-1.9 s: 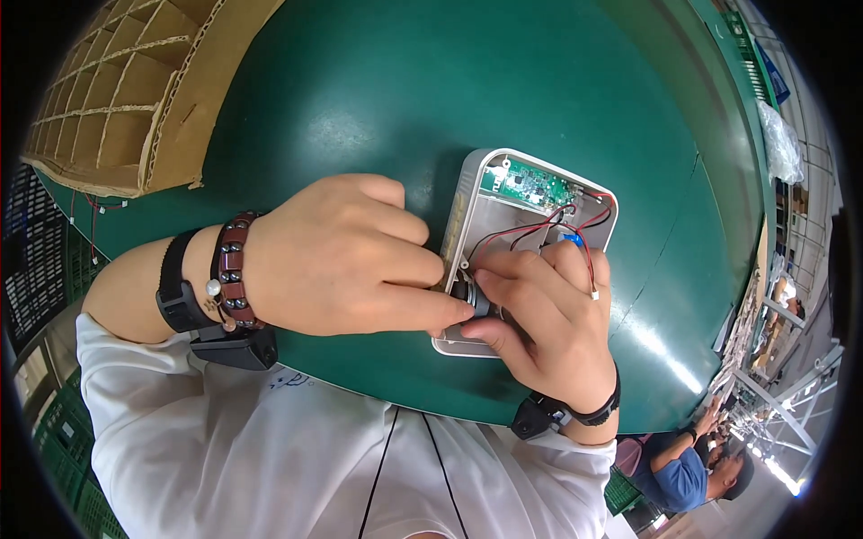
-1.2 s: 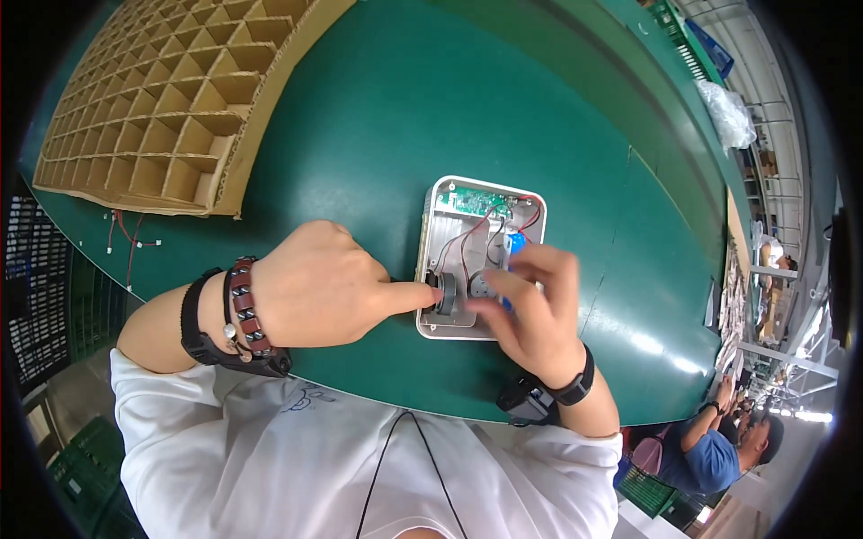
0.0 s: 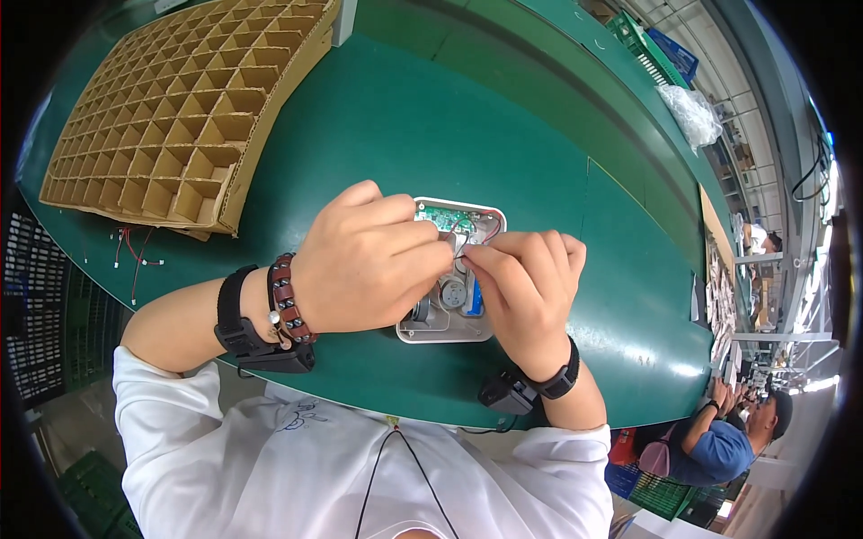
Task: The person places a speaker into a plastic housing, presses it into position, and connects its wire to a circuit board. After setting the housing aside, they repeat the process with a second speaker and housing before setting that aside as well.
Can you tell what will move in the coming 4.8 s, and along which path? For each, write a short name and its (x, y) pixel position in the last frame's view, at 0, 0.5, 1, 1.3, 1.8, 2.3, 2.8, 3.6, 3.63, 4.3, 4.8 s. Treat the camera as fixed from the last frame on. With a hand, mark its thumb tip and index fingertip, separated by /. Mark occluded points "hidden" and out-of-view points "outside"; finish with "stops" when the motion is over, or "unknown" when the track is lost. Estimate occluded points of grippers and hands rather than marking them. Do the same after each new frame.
white plastic housing with circuit board: (452, 272) (452, 272) (456, 290) (466, 300) (466, 305) (468, 322) (454, 302) (697, 305) stops
round black speaker with wire: (421, 310) (421, 310) (419, 311) (424, 316) (419, 315) (411, 327) (415, 309) hidden hidden hidden hidden
round black speaker with wire: hidden hidden hidden hidden hidden hidden hidden hidden hidden (362, 70) (481, 264)
left hand: (433, 267)/(422, 264) (432, 224)/(428, 202) (421, 229)/(421, 206) (417, 226)/(420, 204) (419, 228)/(417, 205) (412, 238)/(416, 216) (419, 226)/(417, 199) (118, 60)/(117, 58) (117, 61)/(115, 59) outside (490, 214)/(466, 216)
right hand: (480, 264)/(478, 250) (474, 228)/(470, 222) (494, 251)/(486, 241) (487, 248)/(477, 238) (479, 249)/(477, 237) (470, 273)/(472, 255) (432, 340)/(431, 302) (540, 318)/(548, 291) (538, 316)/(546, 290) (417, 260)/(454, 158) (458, 277)/(466, 232)

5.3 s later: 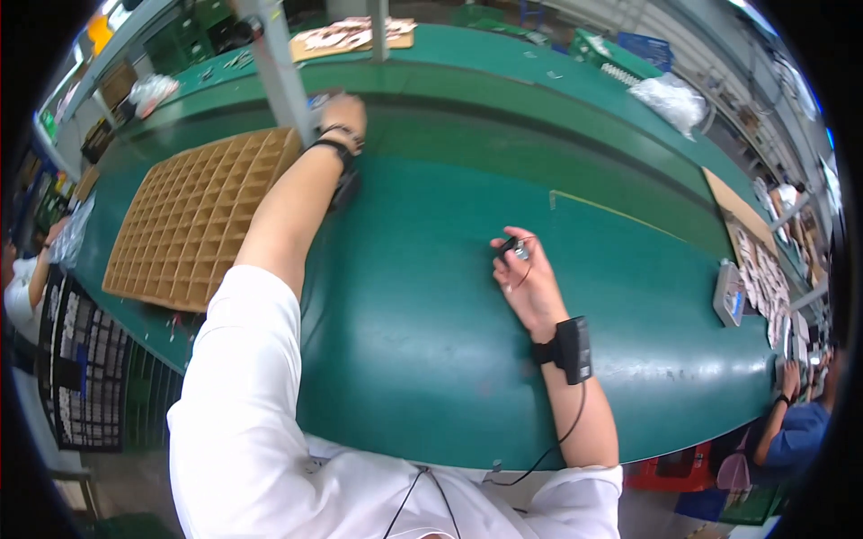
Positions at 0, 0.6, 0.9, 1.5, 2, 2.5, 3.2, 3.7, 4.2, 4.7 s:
round black speaker with wire: (514, 249) (543, 233) (568, 235) (421, 390) (397, 401) (390, 420) (397, 413) stops
white plastic housing with circuit board: (325, 106) (434, 151) (478, 279) (434, 391) (414, 385) (414, 385) (426, 388) (426, 388) (429, 389) (434, 386)
left hand: (357, 111)/(355, 110) (434, 180)/(441, 168) (414, 316)/(421, 298) (386, 374)/(401, 343) (387, 426)/(389, 377) (376, 453)/(378, 393) (371, 446)/(367, 394) (370, 447)/(366, 395) (369, 445)/(375, 418) (365, 446)/(380, 420)
right hand: (508, 251)/(506, 229) (539, 226)/(538, 215) (574, 231)/(573, 220) (421, 420)/(440, 367) (400, 435)/(417, 387) (401, 448)/(409, 413) (406, 441)/(415, 412) (405, 443)/(415, 411) stops

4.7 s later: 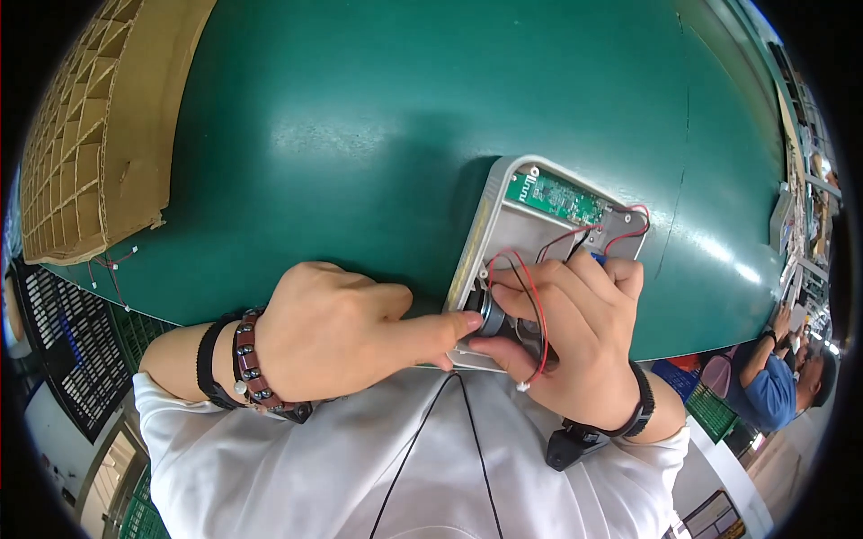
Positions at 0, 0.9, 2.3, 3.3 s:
round black speaker with wire: (484, 313) (495, 346) (483, 309) (481, 303)
white plastic housing with circuit board: (546, 263) (560, 316) (536, 274) (537, 269)
left hand: (429, 363)/(450, 317) (552, 310)/(561, 291) (525, 190)/(521, 158) (519, 188)/(517, 157)
right hand: (483, 347)/(510, 296) (565, 306)/(609, 296) (599, 235)/(607, 233) (579, 235)/(590, 226)

